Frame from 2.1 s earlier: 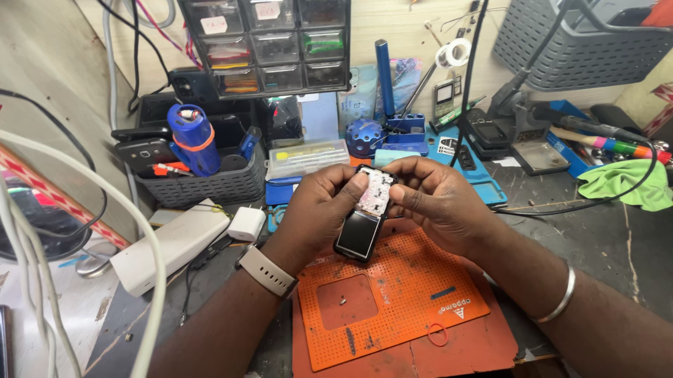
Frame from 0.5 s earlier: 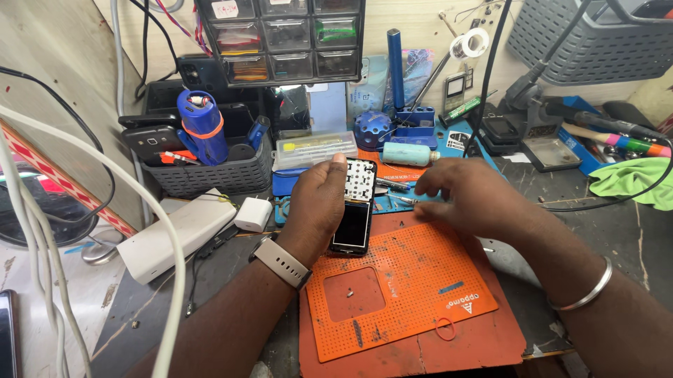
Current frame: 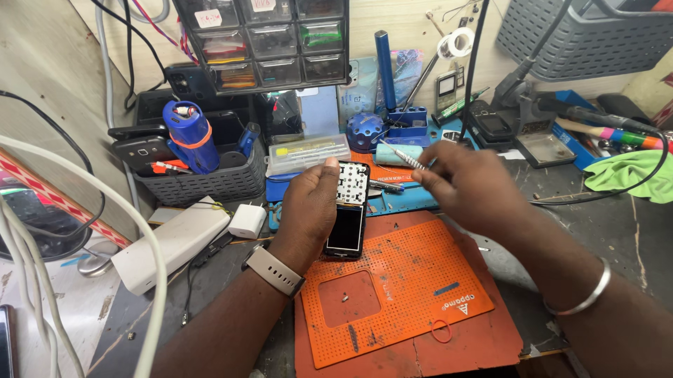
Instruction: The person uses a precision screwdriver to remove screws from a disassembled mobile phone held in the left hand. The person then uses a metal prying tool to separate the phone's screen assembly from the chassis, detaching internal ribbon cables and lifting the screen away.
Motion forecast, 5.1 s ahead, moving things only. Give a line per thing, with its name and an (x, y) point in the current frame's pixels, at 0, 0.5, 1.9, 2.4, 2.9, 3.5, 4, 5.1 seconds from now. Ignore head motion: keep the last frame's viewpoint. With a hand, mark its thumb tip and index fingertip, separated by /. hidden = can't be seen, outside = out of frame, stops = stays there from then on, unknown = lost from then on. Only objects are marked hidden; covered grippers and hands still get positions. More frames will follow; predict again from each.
silver precision screwdriver: (419, 166) (427, 167) (432, 177) (430, 172) (429, 177) (418, 189) (418, 190) (413, 198)
left hand: (333, 159)/(351, 186) (333, 159)/(353, 185) (330, 157)/(357, 177) (329, 158)/(355, 169) (324, 157)/(350, 172) (326, 158)/(348, 184) stops
right hand: (419, 179)/(426, 171) (419, 174)/(424, 165) (401, 181)/(385, 175) (412, 175)/(393, 168) (403, 182)/(388, 177) (389, 194)/(378, 190) (385, 197)/(374, 190) (379, 205)/(370, 198)

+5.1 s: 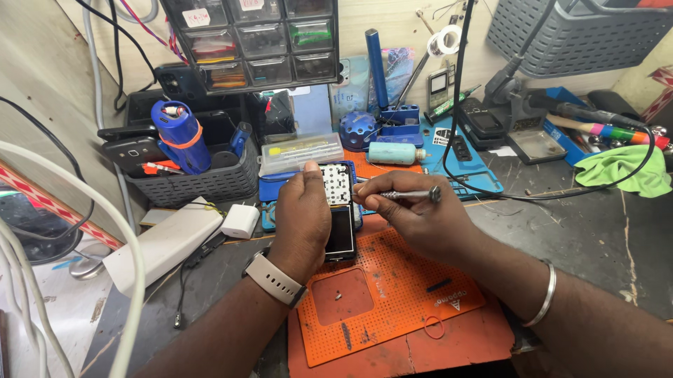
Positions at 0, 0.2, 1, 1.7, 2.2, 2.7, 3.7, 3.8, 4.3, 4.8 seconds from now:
black keypad phone with front cover removed: (340, 210) (337, 209) (344, 206) (343, 206) (342, 206) (344, 207) (351, 235) (355, 228) (362, 160) (343, 167)
silver precision screwdriver: (402, 195) (404, 188) (399, 198) (408, 172) (409, 176) (410, 176) (392, 183) (396, 177) (413, 149) (387, 176)
left hand: (311, 162)/(336, 180) (309, 163)/(335, 180) (315, 158)/(334, 181) (313, 156)/(342, 180) (308, 158)/(340, 170) (316, 155)/(340, 180) (361, 177)/(357, 181) (352, 175)/(346, 187) (348, 172)/(321, 161) (349, 179)/(341, 146)
right hand: (368, 203)/(359, 196) (373, 194)/(362, 190) (367, 203)/(359, 195) (388, 174)/(373, 170) (378, 182)/(367, 180) (381, 181)/(371, 178) (375, 200)/(376, 210) (384, 194)/(380, 201) (401, 164)/(388, 154) (377, 191)/(370, 189)

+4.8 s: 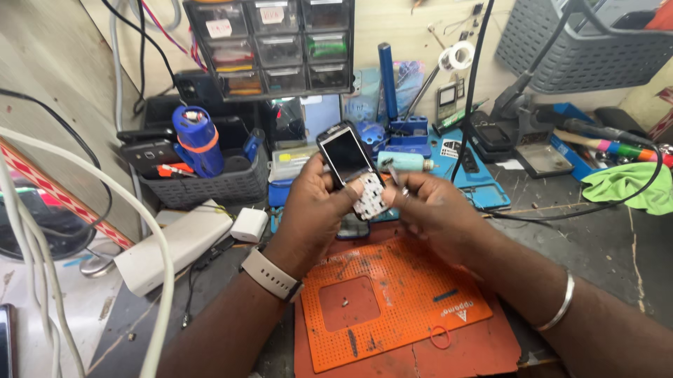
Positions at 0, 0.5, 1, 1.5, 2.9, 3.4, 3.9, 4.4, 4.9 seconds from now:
black keypad phone with front cover removed: (354, 172) (340, 174) (342, 172) (339, 177) (326, 180) stops
silver precision screwdriver: (397, 183) (427, 165) (412, 186) (415, 175) (399, 205) (410, 184) (410, 184) (409, 198) (410, 191)
left hand: (361, 184)/(353, 151) (351, 188)/(335, 149) (348, 196)/(333, 153) (356, 199)/(341, 158) (352, 182)/(325, 171) (354, 189)/(335, 176) (352, 187)/(335, 176) (351, 183)/(339, 176) (344, 176)/(333, 172)
right hand: (387, 197)/(380, 195) (415, 173)/(411, 165) (390, 194)/(391, 180) (395, 184)/(394, 178) (376, 214)/(373, 205) (390, 194)/(385, 190) (392, 195)/(386, 189) (386, 213)/(380, 206) (387, 203)/(380, 197)

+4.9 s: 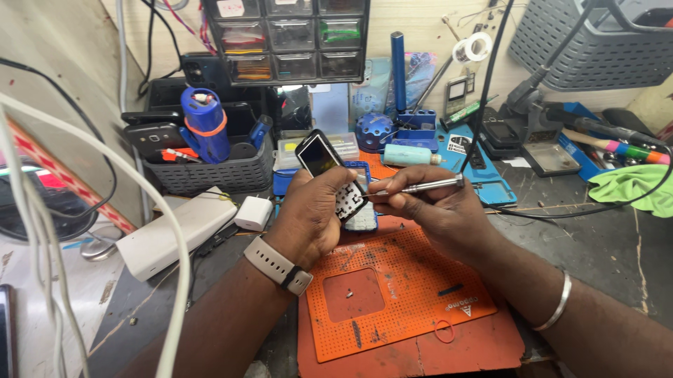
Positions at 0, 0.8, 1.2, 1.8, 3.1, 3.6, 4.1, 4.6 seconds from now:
black keypad phone with front cover removed: (332, 176) (332, 176) (336, 173) (362, 171) (367, 186) (357, 199) (360, 211) (366, 217)
silver precision screwdriver: (419, 188) (424, 195) (427, 178) (412, 181) (407, 184) (441, 164) (449, 170) (443, 158)
left hand: (351, 170)/(340, 166) (350, 170)/(339, 169) (355, 171)/(343, 164) (374, 201)/(369, 148) (364, 166)/(372, 162) (368, 166)/(373, 168) (341, 149)/(391, 174) (358, 162)/(396, 170)
right hand: (395, 200)/(388, 193) (398, 205)/(393, 201) (413, 186)/(403, 185) (395, 197)/(384, 199) (399, 197)/(394, 206) (445, 158)/(425, 170) (432, 178)/(423, 163) (428, 174)/(453, 127)

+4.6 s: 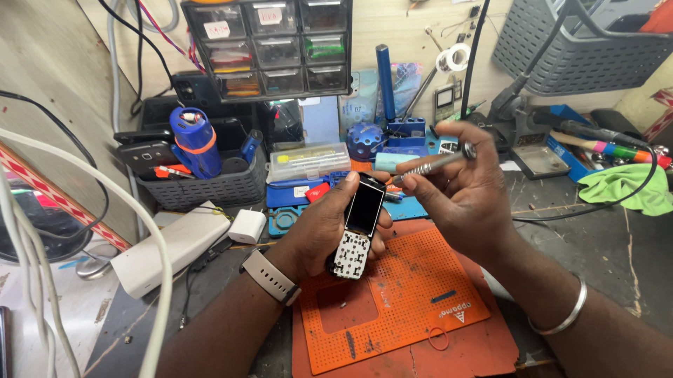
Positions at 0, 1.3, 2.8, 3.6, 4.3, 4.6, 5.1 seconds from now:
black keypad phone with front cover removed: (359, 227) (348, 223) (347, 217) (368, 183) (362, 187) (338, 233) (340, 230)
silver precision screwdriver: (429, 167) (408, 182) (410, 193) (394, 193) (383, 198) (396, 185) (384, 188)
left hand: (348, 173)/(386, 179) (345, 173)/(368, 178) (343, 166)/(375, 168) (370, 182)/(379, 175) (372, 184)/(379, 178) (354, 173)/(370, 173) (353, 173)/(370, 172)
right hand: (415, 183)/(437, 137) (408, 182)/(411, 180) (396, 197)/(393, 179) (402, 193)/(399, 205) (388, 209)/(384, 207) (413, 184)/(401, 182) (398, 191)/(389, 187)

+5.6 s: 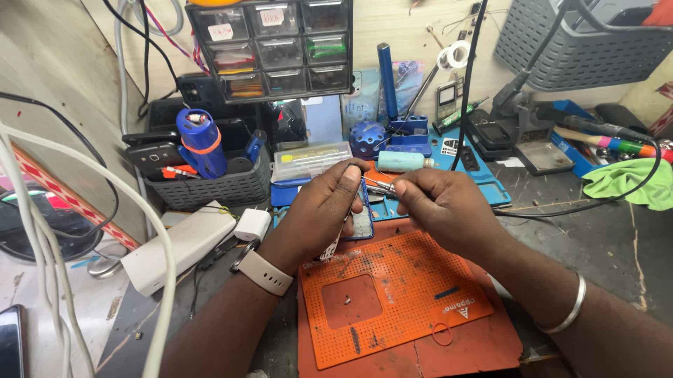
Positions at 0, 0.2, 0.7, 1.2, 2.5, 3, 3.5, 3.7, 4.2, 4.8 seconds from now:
silver precision screwdriver: (391, 188) (394, 188) (403, 193) (390, 190) (404, 190) (401, 193) (406, 195) (391, 193) (405, 200) (394, 192)
left hand: (352, 169)/(370, 171) (354, 170)/(371, 171) (351, 169)/(371, 173) (349, 171)/(368, 174) (341, 176)/(367, 172) (352, 179)/(366, 170) (352, 177)/(373, 172) (351, 183)/(375, 182) stops
right hand: (401, 191)/(395, 198) (401, 181)/(392, 186) (391, 199)/(391, 186) (395, 188)/(389, 192) (393, 194)/(392, 183) (395, 199)/(396, 196) (393, 202)/(394, 189) stops

